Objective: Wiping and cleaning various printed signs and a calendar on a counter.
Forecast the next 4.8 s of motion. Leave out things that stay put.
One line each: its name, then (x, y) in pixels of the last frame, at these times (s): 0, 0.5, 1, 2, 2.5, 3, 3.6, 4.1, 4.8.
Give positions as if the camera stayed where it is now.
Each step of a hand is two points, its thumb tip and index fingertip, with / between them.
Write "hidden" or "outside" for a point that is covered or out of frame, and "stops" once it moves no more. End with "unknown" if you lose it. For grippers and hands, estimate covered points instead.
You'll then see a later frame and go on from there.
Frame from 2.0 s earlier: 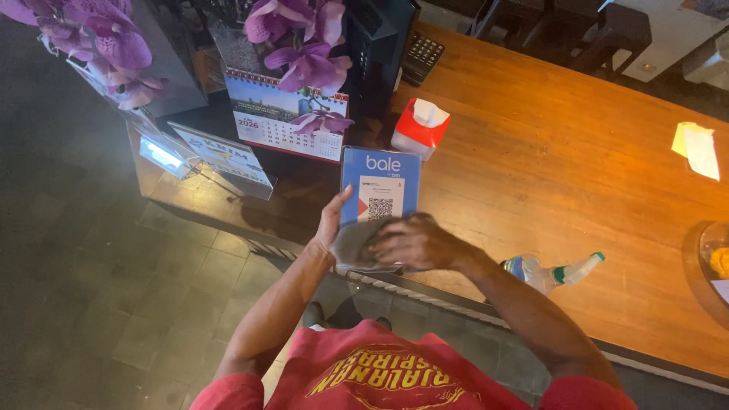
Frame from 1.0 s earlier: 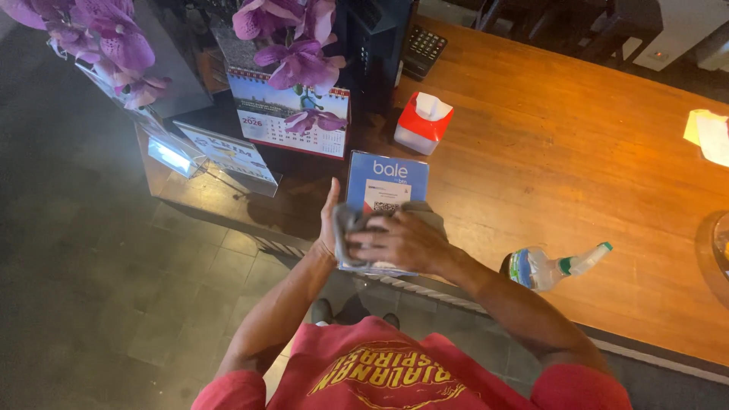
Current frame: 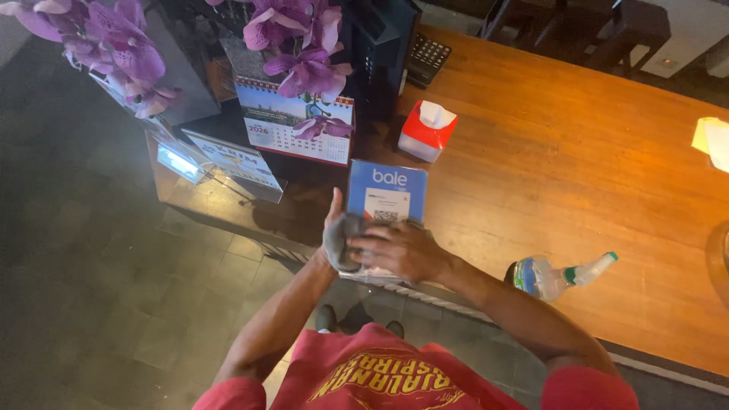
blue QR code sign in acrylic holder: (385, 220) (379, 224) (386, 221) (368, 212) (385, 232) (383, 230) (382, 220) (364, 197) (363, 213)
gray cleaning cloth: (346, 241) (395, 183) (371, 252) (390, 248) (376, 192) (356, 229) (361, 246) (439, 258) (387, 259)
left hand: (334, 188)/(388, 199) (340, 196)/(375, 202) (346, 188)/(388, 197) (324, 185)/(365, 188) (344, 203)/(382, 209) (329, 201)/(372, 208) (346, 193)/(387, 205) (319, 181)/(362, 180) (360, 214)/(366, 190)
right hand: (374, 265)/(354, 255) (400, 207)/(389, 190) (398, 278)/(386, 279) (410, 269)/(402, 267) (384, 213)/(376, 207) (374, 251)/(354, 246) (382, 274)/(365, 270) (446, 230)/(433, 221) (366, 258)/(374, 232)

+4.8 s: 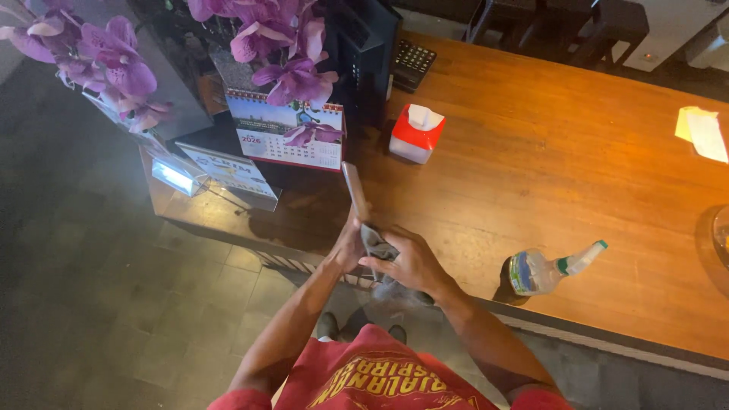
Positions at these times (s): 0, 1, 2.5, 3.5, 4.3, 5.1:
blue QR code sign in acrylic holder: (362, 216) (375, 229) (355, 230) (363, 212) (369, 203) (359, 207)
gray cleaning cloth: (387, 260) (339, 231) (413, 229) (343, 260) (333, 262) (316, 241)
left hand: (359, 218)/(364, 195) (341, 216)/(378, 206) (326, 208)/(378, 204) (327, 192)/(371, 190) (328, 187)/(371, 183) (320, 191)/(359, 188)
right hand: (366, 260)/(373, 234) (367, 256)/(349, 248) (434, 200)/(429, 179) (356, 277)/(343, 263) (349, 270)/(332, 256) (342, 263)/(323, 247)

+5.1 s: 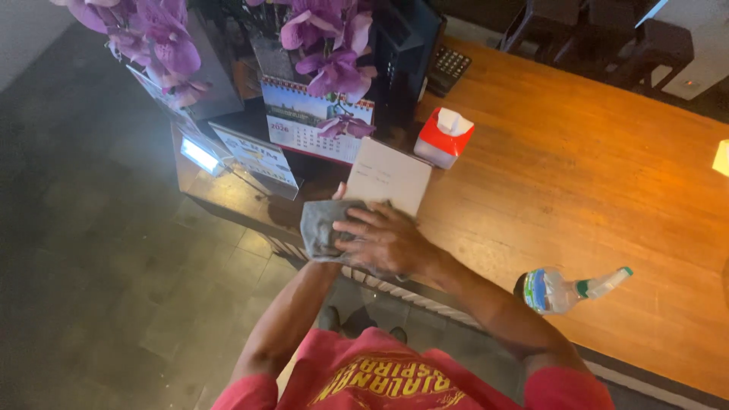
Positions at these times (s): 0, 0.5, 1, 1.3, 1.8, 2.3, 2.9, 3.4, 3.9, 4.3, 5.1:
blue QR code sign in acrylic holder: (377, 203) (372, 206) (361, 204) (373, 213) (368, 216) (364, 209) (367, 213) (364, 215) (371, 214) (370, 213) (376, 219)
gray cleaning cloth: (333, 231) (333, 224) (386, 195) (373, 196) (392, 188) (361, 240) (341, 243) (386, 185) (360, 206) (339, 235) (338, 241)
left hand: (341, 183)/(378, 185) (331, 190)/(366, 186) (318, 186)/(360, 172) (331, 190)/(368, 182) (331, 198)/(368, 191) (326, 187)/(368, 185) (326, 191)/(368, 189) (328, 197)/(364, 191) (338, 186)/(374, 184) (338, 187)/(370, 185) (344, 191)/(375, 192)
right hand: (356, 256)/(340, 238) (360, 253)/(344, 236) (388, 222)/(386, 202) (374, 226)/(365, 199) (384, 199)/(384, 169) (387, 269)/(372, 262) (369, 265)/(356, 254) (386, 201)/(377, 184) (370, 231)/(355, 213) (358, 266)/(342, 259) (366, 265)/(344, 265)

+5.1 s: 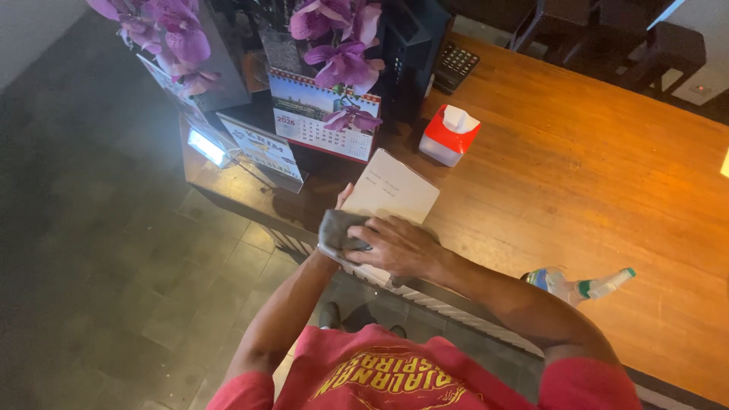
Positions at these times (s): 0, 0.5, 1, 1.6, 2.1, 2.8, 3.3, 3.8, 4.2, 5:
blue QR code sign in acrylic holder: (380, 214) (377, 221) (372, 222) (369, 204) (372, 194) (389, 191) (357, 222) (367, 223) (376, 218) (388, 218)
gray cleaning cloth: (343, 233) (357, 244) (388, 186) (403, 247) (419, 255) (405, 284) (396, 275) (442, 266) (469, 244) (379, 234)
left hand: (350, 185)/(380, 187) (348, 189)/(384, 191) (348, 194)/(380, 190) (332, 189)/(370, 182) (338, 183)/(373, 176) (370, 184)/(378, 175) (393, 197)/(411, 198) (378, 195)/(400, 206) (362, 188)/(378, 199) (354, 196)/(377, 201)
right hand: (369, 258)/(347, 257) (375, 270)/(358, 268) (388, 214)/(379, 192) (418, 267)/(404, 266) (413, 271)/(423, 236) (416, 255)/(414, 240) (402, 292)/(381, 273) (445, 265)/(450, 237) (498, 221)/(516, 207) (381, 260)/(376, 236)

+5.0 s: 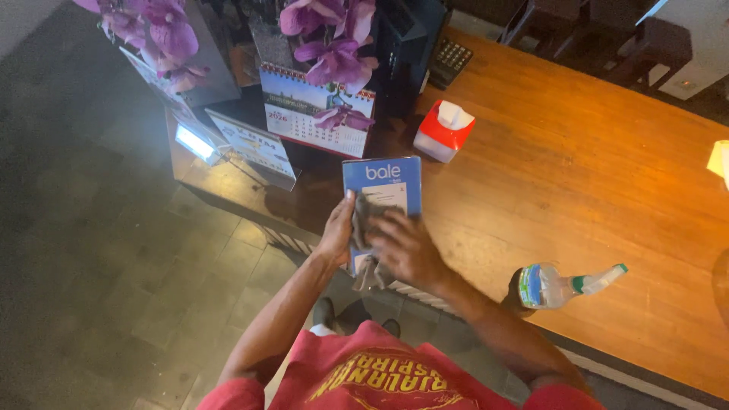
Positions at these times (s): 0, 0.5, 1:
blue QR code sign in acrylic holder: (383, 214) (377, 215) (348, 200)
gray cleaning cloth: (374, 231) (360, 234) (420, 256)
left hand: (348, 192)/(371, 197) (340, 198)/(369, 204) (319, 184)/(338, 187)
right hand: (376, 257)/(370, 233) (361, 251)/(355, 234) (412, 233)/(415, 222)

